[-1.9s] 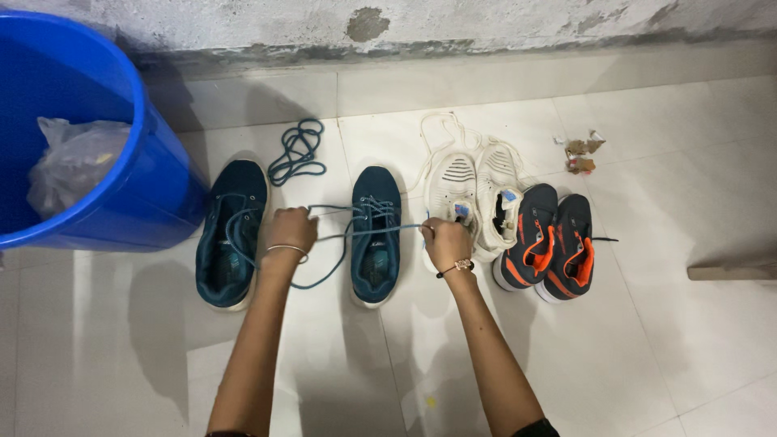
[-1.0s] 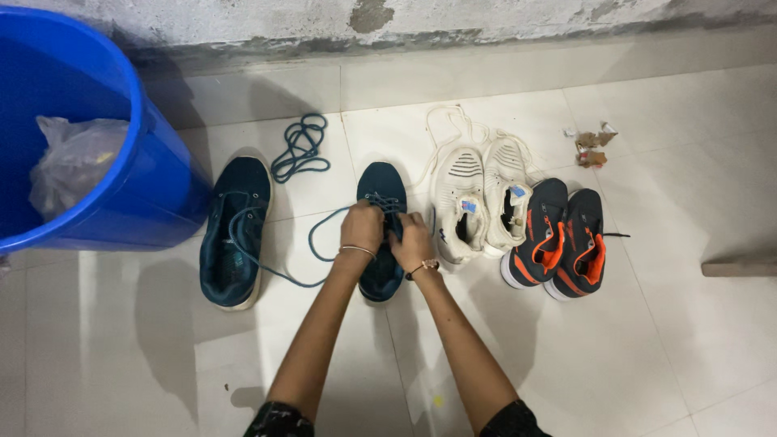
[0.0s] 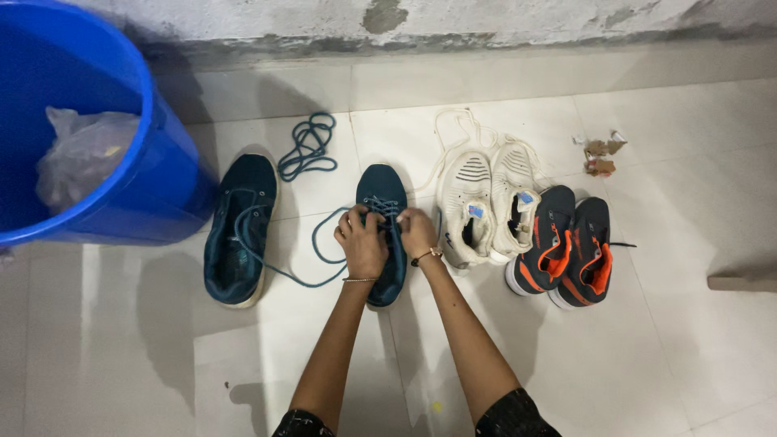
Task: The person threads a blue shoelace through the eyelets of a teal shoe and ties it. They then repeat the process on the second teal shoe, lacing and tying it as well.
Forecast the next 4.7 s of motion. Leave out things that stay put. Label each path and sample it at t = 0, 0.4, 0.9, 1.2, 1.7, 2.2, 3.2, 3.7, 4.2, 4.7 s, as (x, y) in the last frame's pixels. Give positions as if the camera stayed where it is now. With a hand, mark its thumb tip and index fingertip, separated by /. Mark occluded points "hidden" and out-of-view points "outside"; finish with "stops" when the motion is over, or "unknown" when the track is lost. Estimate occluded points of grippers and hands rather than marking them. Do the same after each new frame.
teal shoe: (384, 233) (362, 241) (357, 240) (365, 239) (362, 236) (362, 237) (362, 238) (352, 234) (397, 220) (392, 220)
blue shoelace: (364, 211) (364, 227) (376, 222) (375, 222) (361, 219) (357, 219) (354, 220) (353, 219) (370, 211) (370, 203)
left hand: (379, 235)/(379, 217) (329, 246)/(325, 214) (338, 251)/(323, 215) (367, 252)/(339, 225) (352, 246)/(344, 231) (352, 249)/(341, 230) (342, 236)/(343, 227) (324, 219)/(327, 220) (325, 224)/(323, 223) (337, 182)/(345, 189)
right hand: (406, 218)/(407, 214) (445, 216)/(435, 203) (573, 188)/(579, 191) (479, 201)/(460, 192) (364, 233)/(361, 233) (362, 231)/(369, 220) (363, 229)/(367, 210) (350, 278)/(352, 262) (382, 257)/(389, 265) (371, 265)/(386, 268)

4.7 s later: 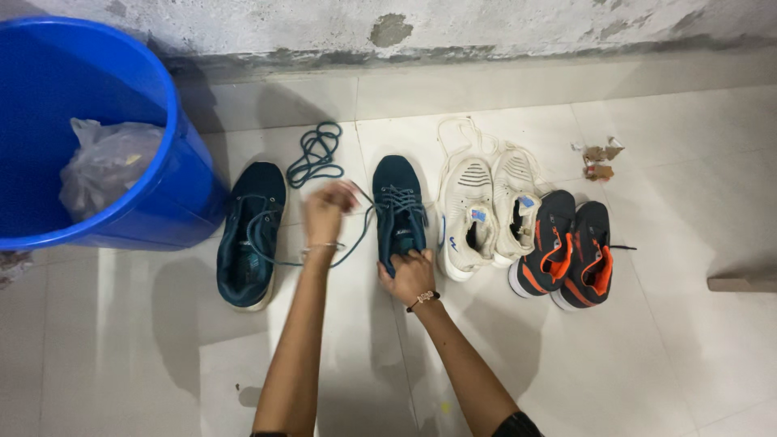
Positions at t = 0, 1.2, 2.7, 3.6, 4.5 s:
left hand: (349, 184)/(357, 191) (358, 191)/(357, 204) (405, 228)/(404, 223) (403, 218)/(403, 216) (401, 220)/(402, 219)
right hand: (380, 265)/(394, 267) (377, 267)/(391, 267) (411, 222)/(410, 218) (412, 224)/(417, 213) (407, 231)/(413, 214)

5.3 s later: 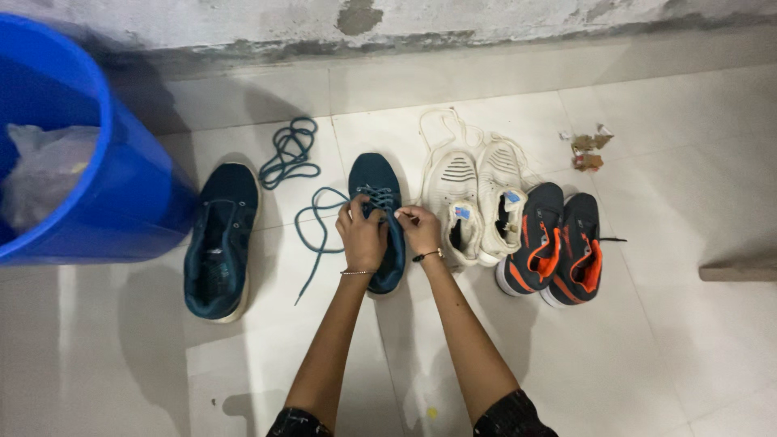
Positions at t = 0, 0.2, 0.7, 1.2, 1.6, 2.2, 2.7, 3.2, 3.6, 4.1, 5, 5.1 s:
teal shoe: (379, 223) (380, 222) (356, 233) (333, 233) (338, 232) (335, 231) (342, 227) (343, 233) (357, 234) stops
blue shoelace: (362, 203) (375, 211) (376, 222) (358, 219) (335, 217) (339, 211) (340, 213) (339, 215) (353, 216) stops
left hand: (385, 226)/(380, 213) (373, 237)/(353, 212) (338, 245)/(326, 245) (319, 236)/(298, 221) (237, 211)/(251, 210) (327, 239)/(313, 226) (330, 231)/(329, 225) (349, 257)/(329, 234) (333, 245)/(331, 232) (339, 244)/(334, 229) (343, 250)/(337, 225) (344, 252)/(337, 226)
right hand: (398, 214)/(399, 211) (422, 201)/(423, 199) (530, 234)/(517, 222) (512, 204)/(506, 188) (369, 234)/(368, 226) (395, 210)/(397, 205) (355, 225)/(348, 224) (351, 229)/(347, 228) (353, 233)/(349, 231) (354, 230)/(354, 226) (357, 231)/(364, 223) (356, 230)/(366, 222)

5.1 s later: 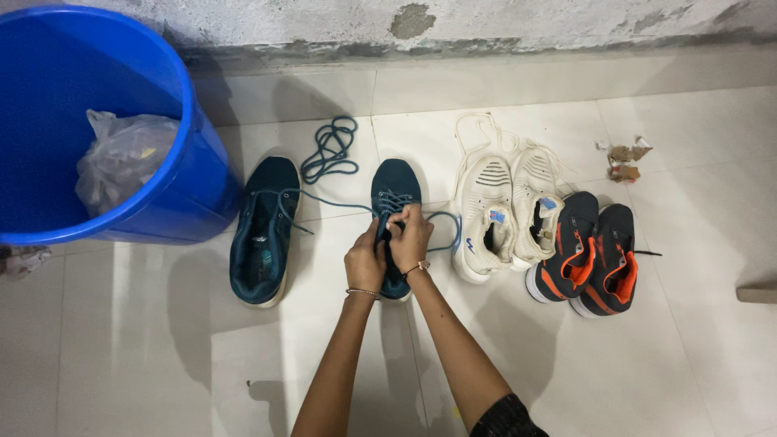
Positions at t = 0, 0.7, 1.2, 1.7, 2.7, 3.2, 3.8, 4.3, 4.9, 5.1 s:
blue shoelace: (388, 209) (389, 208) (395, 213) (399, 217) (388, 210) (376, 213) (378, 205) (393, 208) (396, 218) (407, 206)
left hand: (381, 244)/(376, 218) (381, 241)/(374, 225) (377, 220)/(377, 220) (367, 205)/(372, 197) (363, 230)/(351, 215) (359, 227)/(354, 230) (351, 162)/(358, 151) (390, 204)/(390, 214) (361, 215)/(361, 200) (417, 213)/(416, 204)
right hand: (392, 223)/(404, 216) (391, 225)/(391, 223) (386, 276)/(387, 257) (382, 283)/(386, 259) (385, 284)/(390, 263) (382, 286)/(385, 264) (380, 284)/(383, 262) (411, 195)/(406, 177) (439, 215)/(433, 209) (428, 209)/(428, 204)

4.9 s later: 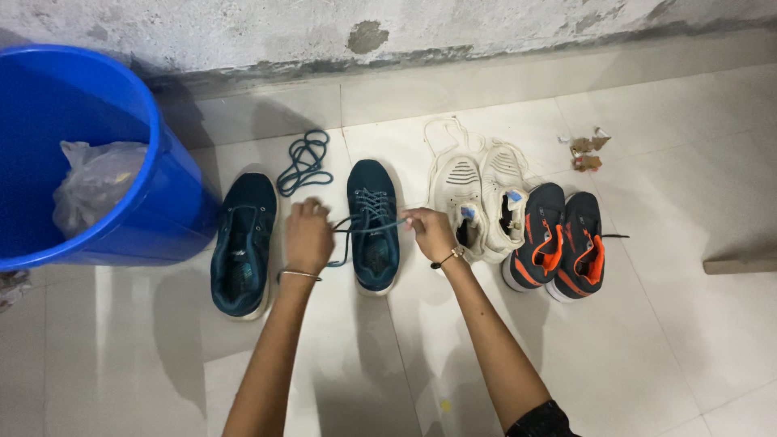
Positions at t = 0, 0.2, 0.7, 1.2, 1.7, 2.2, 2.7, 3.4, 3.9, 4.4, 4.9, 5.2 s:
teal shoe: (374, 226) (374, 226) (376, 226) (376, 225) (377, 225) (374, 224) (372, 225) (367, 225) (365, 225) stops
left hand: (330, 222)/(329, 208) (383, 216)/(382, 208) (376, 227)/(374, 227) (379, 229)/(379, 226) (374, 228)/(379, 225) (374, 228)/(373, 225) (375, 225)/(376, 226) (376, 238)/(362, 216) (356, 237)/(351, 203) (363, 244)/(339, 233) (341, 226)/(345, 226) (342, 228)/(343, 235)
right hand: (407, 217)/(401, 213) (394, 211)/(393, 207) (390, 227)/(394, 221) (393, 227)/(396, 218) (392, 228)/(395, 219) (389, 229)/(392, 220) (385, 230)/(389, 221) (421, 195)/(419, 196) (409, 208)/(409, 206) (520, 154)/(514, 155) (383, 215)/(380, 217) (393, 211)/(388, 211)

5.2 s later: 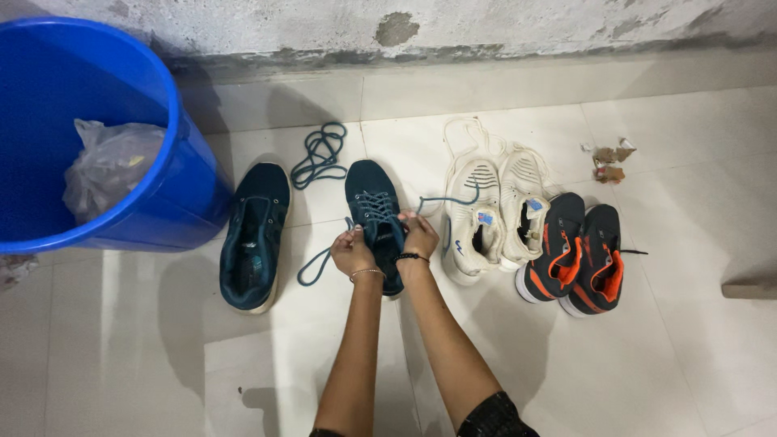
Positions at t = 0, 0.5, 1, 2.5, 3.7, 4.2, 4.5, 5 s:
left hand: (359, 228)/(358, 235) (389, 207)/(392, 203) (381, 228)/(384, 201) (352, 242)/(358, 219) (356, 222)/(364, 229) (388, 229)/(388, 220) stops
right hand: (412, 213)/(406, 213) (377, 223)/(378, 219) (389, 215)/(393, 209) (407, 231)/(411, 215) (421, 226)/(412, 224) (393, 219)/(388, 213) (395, 225)/(388, 220) (395, 214)/(392, 213)

